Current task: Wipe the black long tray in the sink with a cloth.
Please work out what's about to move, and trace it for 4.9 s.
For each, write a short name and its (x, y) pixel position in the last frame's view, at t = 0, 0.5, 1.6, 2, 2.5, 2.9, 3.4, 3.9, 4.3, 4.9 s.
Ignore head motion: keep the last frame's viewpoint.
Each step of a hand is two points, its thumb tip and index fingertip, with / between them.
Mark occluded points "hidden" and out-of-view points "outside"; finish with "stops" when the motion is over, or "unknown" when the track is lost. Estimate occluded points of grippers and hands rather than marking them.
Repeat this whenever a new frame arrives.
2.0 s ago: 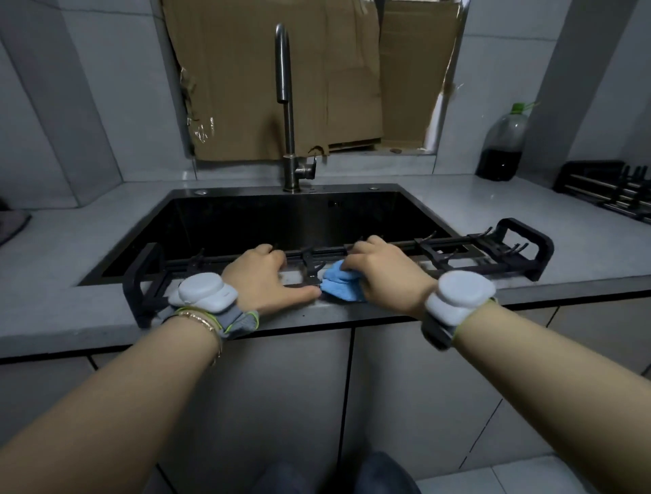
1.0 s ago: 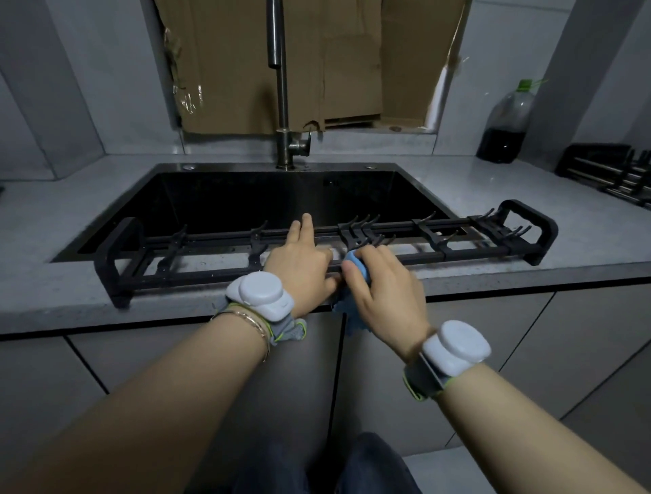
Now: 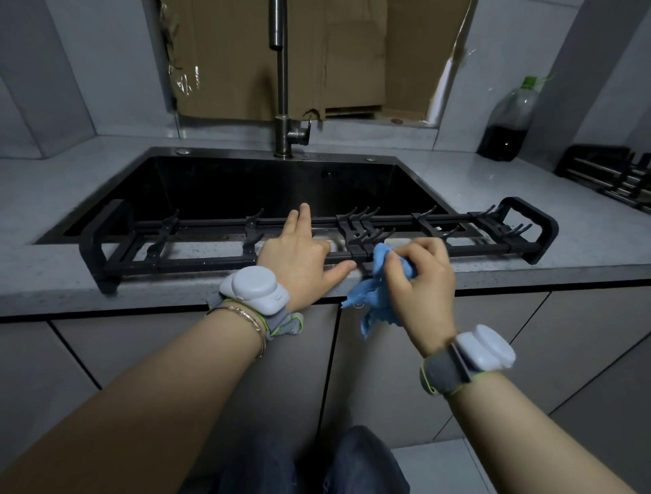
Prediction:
blue cloth: (376, 289) (365, 289) (374, 290) (369, 289) (376, 231) (312, 271) (400, 298) (372, 281) (368, 280) (314, 259)
left hand: (351, 258)/(321, 256) (351, 256)/(320, 253) (352, 254)/(321, 255) (354, 254)/(321, 255) (331, 230)/(318, 221) (292, 239)/(265, 230) (292, 235)/(274, 255) (286, 236)/(269, 262) stops
right hand: (391, 252)/(387, 263) (377, 256)/(372, 253) (387, 255)/(396, 262) (393, 256)/(398, 260) (391, 210)/(385, 202) (332, 267)/(323, 253) (407, 268)/(401, 266) (383, 252)/(397, 259) (384, 250)/(397, 254) (299, 257)/(305, 258)

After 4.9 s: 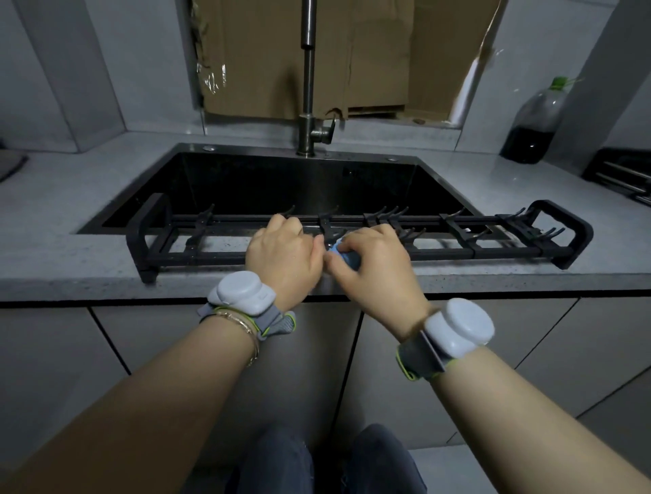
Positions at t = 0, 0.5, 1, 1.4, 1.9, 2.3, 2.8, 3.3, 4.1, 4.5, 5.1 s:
blue cloth: (346, 258) (347, 265) (366, 213) (345, 226) (349, 230) (351, 232) (355, 232) (362, 233) (325, 220) (328, 219) (348, 177)
left hand: (317, 235)/(298, 256) (316, 235)/(299, 260) (314, 235)/(298, 263) (344, 226)/(313, 187) (346, 247)/(309, 208) (350, 247)/(311, 215) stops
right hand: (331, 255)/(336, 256) (359, 265)/(352, 263) (358, 187)/(359, 173) (332, 221)/(323, 207) (327, 223)/(322, 211) (331, 221)/(327, 213) (345, 223)/(345, 213) (359, 222)/(359, 215) (331, 206)/(322, 197) (330, 209)/(331, 207) (359, 169)/(347, 172)

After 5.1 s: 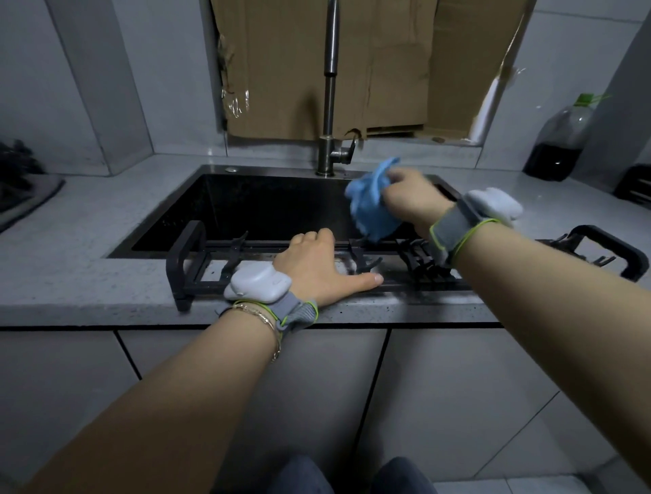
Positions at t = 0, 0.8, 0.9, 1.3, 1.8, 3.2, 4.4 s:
blue cloth: (371, 202) (351, 243) (350, 244) (355, 243) (361, 267) (357, 290) (381, 293)
long black rack tray: (388, 266) (385, 267) (384, 268) (390, 268) (393, 268) (412, 266) (414, 267)
left hand: (380, 275)/(333, 241) (380, 274)/(335, 246) (379, 273)/(334, 246) (381, 274)/(335, 246) (363, 293)/(321, 238) (351, 290)/(323, 241) (353, 305)/(324, 251)
right hand: (383, 193)/(371, 197) (360, 240)/(358, 246) (356, 241)/(361, 243) (368, 239)/(351, 235) (363, 262)/(360, 257) (365, 285)/(354, 273) (394, 281)/(357, 284)

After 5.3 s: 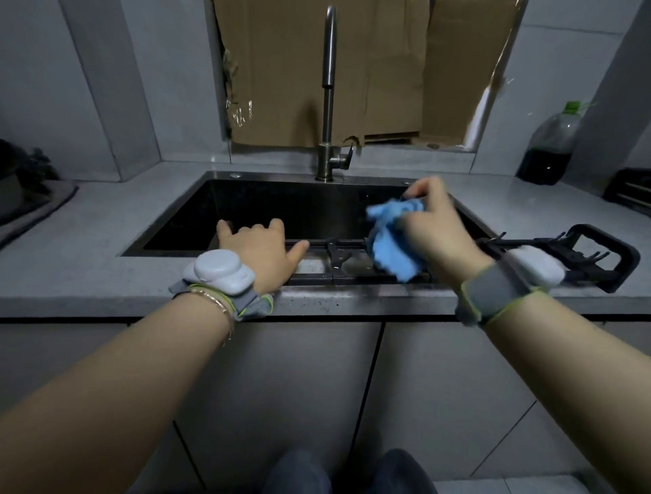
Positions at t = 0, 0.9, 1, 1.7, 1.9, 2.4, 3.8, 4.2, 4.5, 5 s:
blue cloth: (394, 238) (375, 295) (372, 296) (386, 293) (375, 294) (421, 238) (333, 262) (331, 277) (338, 279) (327, 271)
left hand: (305, 240)/(273, 237) (300, 243)/(278, 249) stops
right hand: (402, 216)/(403, 201) (345, 266)/(351, 262) (342, 266)/(350, 263) (364, 270)/(357, 272) (352, 271)/(351, 266) (427, 225)/(420, 219) (328, 263)/(341, 264) (330, 284)/(326, 269) (336, 284)/(331, 272) (306, 286)/(326, 273)

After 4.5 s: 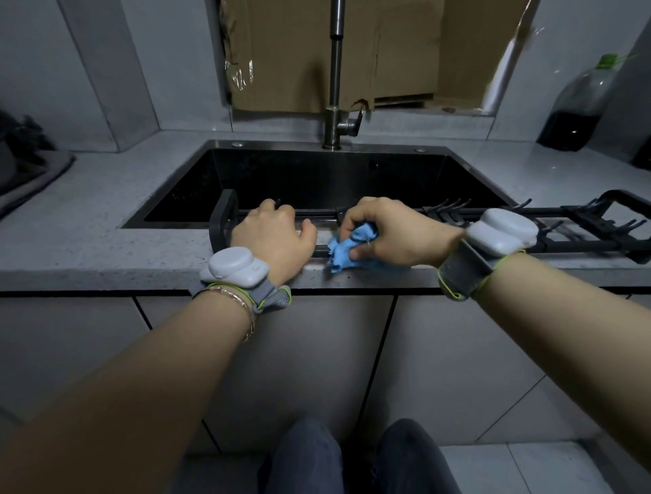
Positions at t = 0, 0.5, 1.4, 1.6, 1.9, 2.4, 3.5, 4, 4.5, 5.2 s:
blue cloth: (351, 250) (339, 242) (347, 210) (355, 213) (350, 209) (394, 183) (360, 210) (369, 221) (369, 222) (374, 224)
left hand: (304, 214)/(284, 221) (305, 215)/(286, 223) (294, 206)/(279, 195) (292, 208)/(278, 196) (291, 208)/(278, 198) (290, 209)/(277, 198) stops
right hand: (348, 255)/(343, 242) (317, 258)/(338, 243) (332, 210)/(350, 211) (345, 207)/(347, 209) (342, 208)/(351, 209) (383, 173)/(372, 172) (335, 205)/(329, 199) (337, 211)/(337, 204) (339, 200)/(339, 206) (341, 208)/(335, 210)

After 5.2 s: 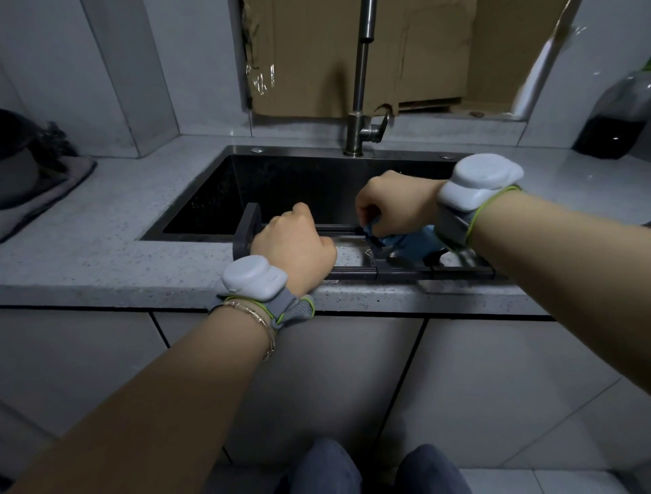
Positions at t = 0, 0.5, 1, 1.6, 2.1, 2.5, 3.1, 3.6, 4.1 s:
blue cloth: (407, 242) (413, 235) (332, 225) (329, 221) (360, 222) (354, 232) (359, 232) (370, 221) (318, 272)
long black rack tray: (452, 255) (458, 254) (457, 253) (463, 258) (477, 259) (476, 259) (469, 258) (475, 257) (475, 258)
left hand: (313, 229)/(302, 211) (315, 227)/(304, 211) (316, 226)/(304, 209) (326, 230)/(315, 217) (301, 181)/(284, 164) (283, 216)/(276, 202) stops
right hand: (371, 225)/(364, 226) (380, 213)/(375, 214) (323, 236)/(327, 226) (328, 225)/(319, 222) (359, 234)/(356, 223) (359, 234)/(353, 226) (352, 237)/(359, 231) (363, 223)/(367, 217) (312, 280)/(329, 272)

